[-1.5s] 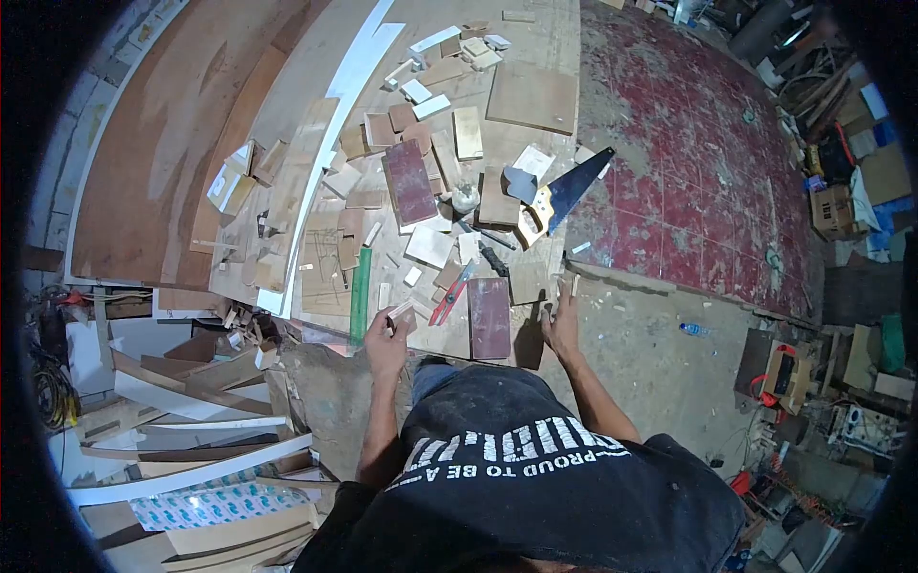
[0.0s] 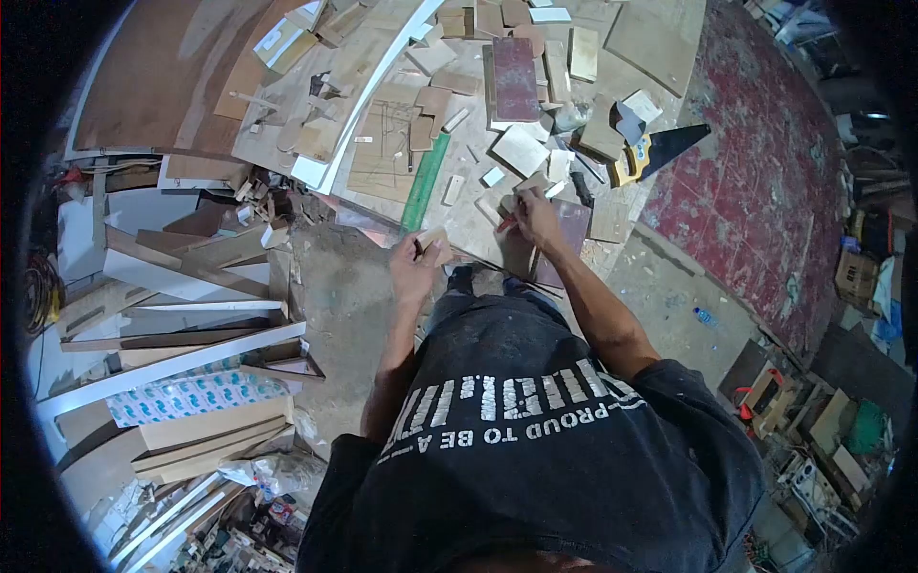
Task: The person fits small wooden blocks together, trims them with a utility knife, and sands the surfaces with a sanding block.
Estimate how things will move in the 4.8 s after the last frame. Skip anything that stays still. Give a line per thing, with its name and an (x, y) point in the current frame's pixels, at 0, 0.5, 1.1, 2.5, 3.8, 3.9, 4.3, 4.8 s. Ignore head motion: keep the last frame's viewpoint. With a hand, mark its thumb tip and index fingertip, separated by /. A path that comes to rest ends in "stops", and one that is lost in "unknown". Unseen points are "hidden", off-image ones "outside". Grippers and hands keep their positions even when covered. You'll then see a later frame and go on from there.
flat brown wooden block: (435, 245) (473, 211) (486, 214) (507, 240) (504, 203) (504, 202) (498, 208) (468, 245)
small plywood block: (509, 205) (491, 184) (501, 178) (518, 201) (523, 178) (525, 176) (519, 198) (486, 237)
left hand: (433, 243)/(425, 233) (486, 210)/(484, 191) (501, 206)/(501, 189) (514, 230)/(523, 209) (510, 199)/(514, 176) (514, 197)/(516, 176) (512, 205)/(511, 184) (486, 246)/(484, 236)
right hand: (515, 204)/(517, 189) (504, 190)/(501, 168) (509, 191)/(505, 163) (541, 207)/(530, 194) (538, 190)/(538, 176) (539, 188)/(538, 173) (526, 211)/(530, 190) (494, 242)/(493, 230)

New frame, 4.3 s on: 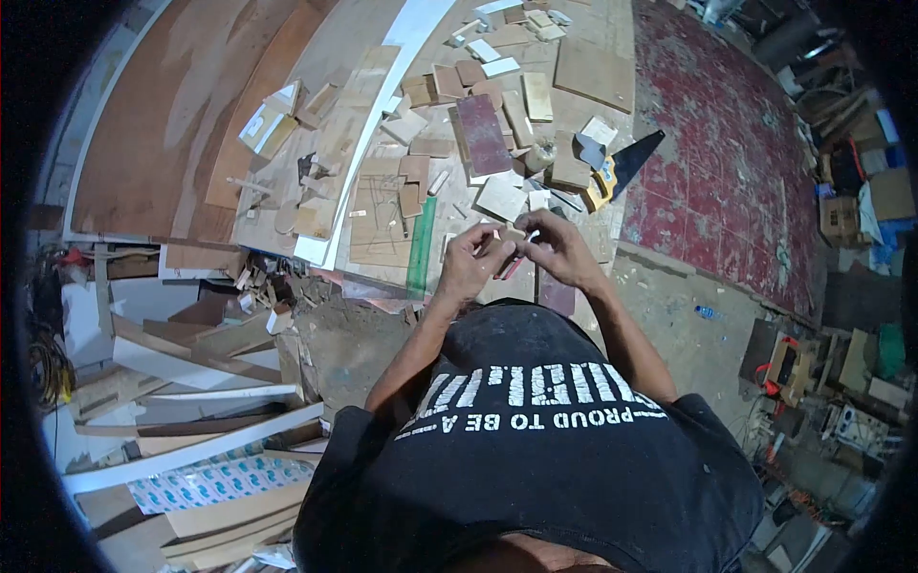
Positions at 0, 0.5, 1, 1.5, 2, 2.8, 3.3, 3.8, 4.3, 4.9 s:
flat brown wooden block: (495, 251) (474, 291) (469, 296) (472, 303) (498, 304) (460, 287) (462, 268) hidden hidden (461, 273)
small plywood block: (512, 236) (489, 279) (482, 276) (485, 286) (510, 284) (568, 276) (533, 275) (439, 261) (400, 252) (463, 238)
left hand: (506, 245)/(502, 228) (490, 288)/(487, 280) (479, 296)/(475, 282) (481, 302)/(476, 285) (506, 301)/(503, 287) (462, 289)/(456, 275) (474, 286)/(472, 269) (438, 272)/(436, 252) (401, 261)/(397, 245) (458, 250)/(461, 230)
right hand: (520, 247)/(520, 228) (497, 282)/(494, 272) (490, 280)/(486, 271) (495, 290)/(492, 281) (518, 288)/(515, 280) (579, 278)/(566, 264) (544, 273)/(538, 269) (470, 238)/(471, 235) (458, 221)/(462, 213) (482, 247)/(480, 239)

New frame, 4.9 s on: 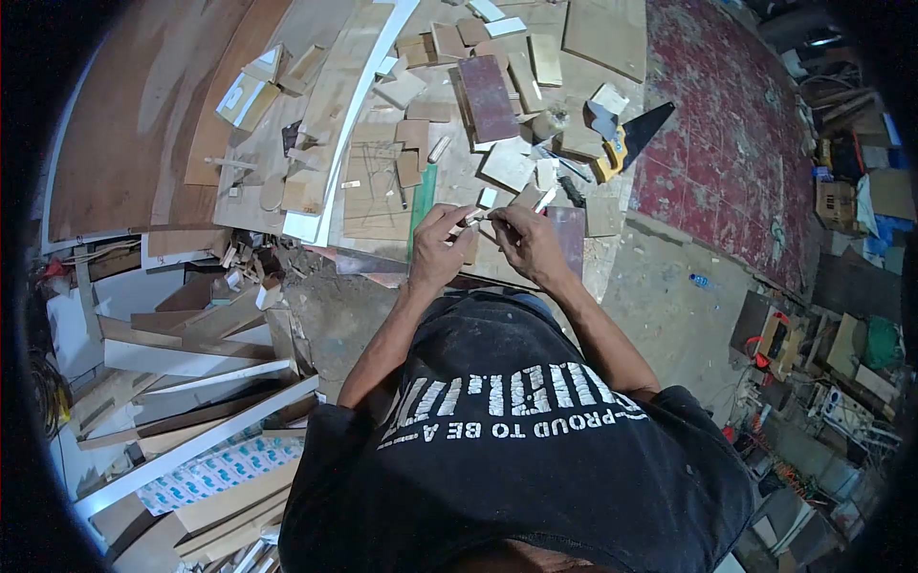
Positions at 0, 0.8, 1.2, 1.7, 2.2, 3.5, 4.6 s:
red utility knife: (539, 206) (539, 206) (539, 206) (539, 206) (539, 206) (536, 223) (534, 307)
small plywood block: (476, 216) (537, 224) (550, 226) (541, 222) (537, 222) (458, 263) (511, 273)
left hand: (470, 229)/(473, 207) (533, 227)/(536, 206) (548, 240)/(543, 214) (533, 229)/(537, 214) (533, 232)/(532, 207) (449, 264)/(451, 258) (517, 277)/(514, 265)
right hand: (498, 227)/(496, 218) (568, 234)/(562, 217) (558, 235)/(550, 215) (553, 230)/(547, 211) (542, 239)/(544, 220) (523, 227)/(544, 214) (524, 312)/(530, 302)

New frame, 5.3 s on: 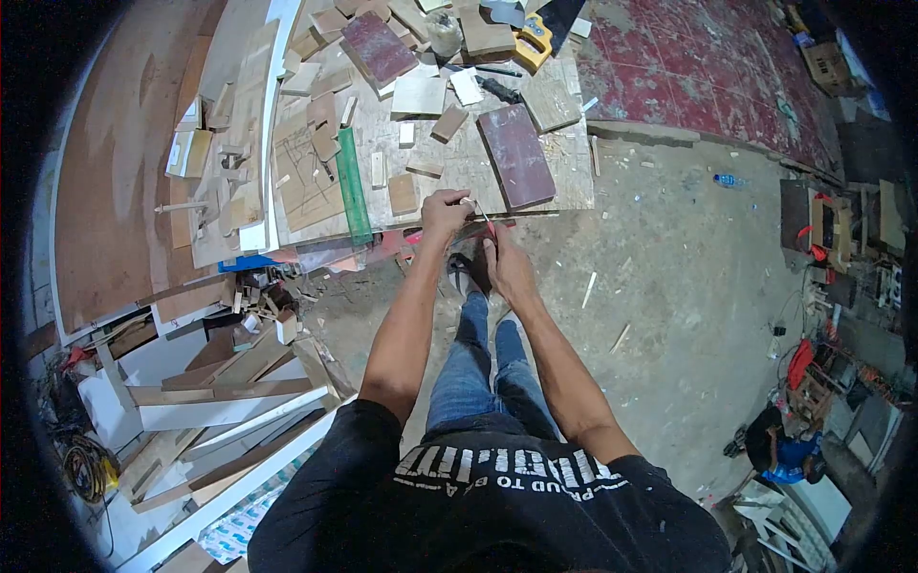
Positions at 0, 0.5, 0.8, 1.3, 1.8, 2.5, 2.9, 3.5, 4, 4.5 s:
red utility knife: (489, 226) (488, 226) (497, 224) (488, 224) (489, 224) (495, 230) (490, 229) (490, 229) (513, 230) (542, 209)
small plywood block: (468, 203) (467, 203) (467, 204) (466, 202) (467, 204) (471, 210) (472, 211) (473, 214) (480, 211) (487, 218)
left hand: (472, 206)/(466, 191) (472, 206)/(466, 195) (469, 203)/(464, 192) (471, 203)/(466, 193) (471, 205)/(463, 194) (470, 204)/(471, 209) (475, 204)/(470, 211) (471, 199)/(466, 203) (483, 211)/(470, 201) (482, 234)/(484, 209)
right hand: (488, 241)/(495, 226) (491, 242)/(498, 231) (495, 240)/(504, 232) (490, 240)/(497, 229) (491, 240)/(498, 225) (490, 241)/(498, 232) (489, 243)/(498, 236) (490, 239)/(498, 229) (503, 238)/(507, 229) (503, 226)/(502, 203)

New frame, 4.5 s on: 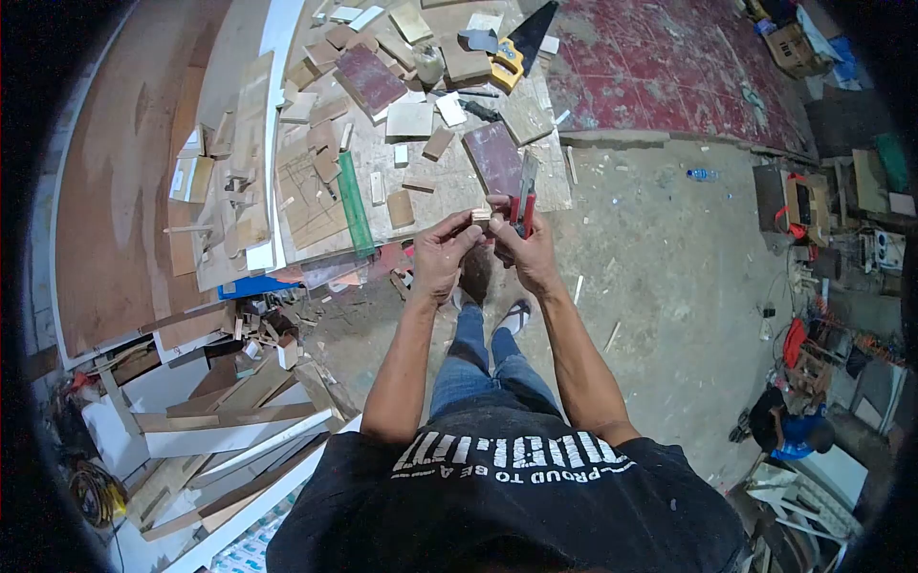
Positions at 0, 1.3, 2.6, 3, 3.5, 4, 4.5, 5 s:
red utility knife: (525, 205) (487, 224) (471, 225) (475, 225) (488, 225) (470, 217) stops
small plywood block: (480, 216) (410, 243) (457, 214) stops
left hand: (477, 230)/(477, 210) (417, 259)/(402, 233) (459, 206)/(458, 210) stops
right hand: (495, 220)/(492, 203) (483, 239)/(490, 220) (475, 231)/(474, 222) (479, 232)/(476, 225) (492, 232)/(486, 232) (475, 222)/(474, 224) stops

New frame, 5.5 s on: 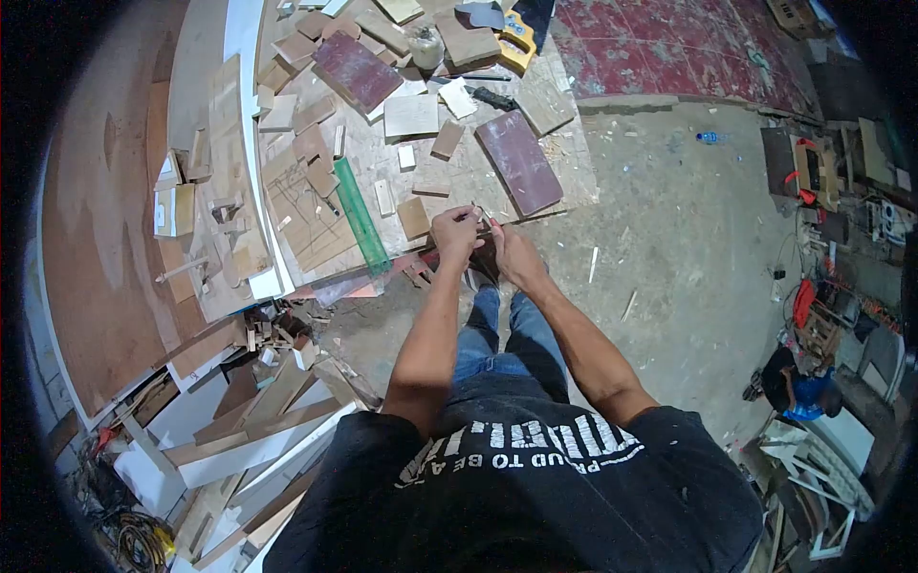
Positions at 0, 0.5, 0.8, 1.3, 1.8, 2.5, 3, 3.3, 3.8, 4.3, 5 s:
red utility knife: (491, 222) (497, 229) (494, 224) (513, 249) (532, 223) (504, 232) (495, 232) (493, 232) (490, 227) (506, 249) (540, 235)
left hand: (476, 209)/(473, 208) (479, 212)/(474, 211) (478, 210)/(474, 208) (479, 215)/(473, 199) (483, 221)/(477, 200) (483, 216)/(469, 200) (480, 214)/(474, 203) (479, 213)/(473, 203) (477, 214)/(474, 206) (477, 212)/(469, 203) (479, 243)/(480, 214)
right hand: (496, 228)/(501, 233) (502, 235)/(508, 243) (499, 228)/(502, 236) (515, 251)/(518, 259) (537, 234)/(521, 252) (514, 241)/(508, 246) (502, 240)/(496, 249) (497, 241)/(494, 248) (494, 234)/(496, 241) (510, 256)/(509, 263) (519, 246)/(515, 243)

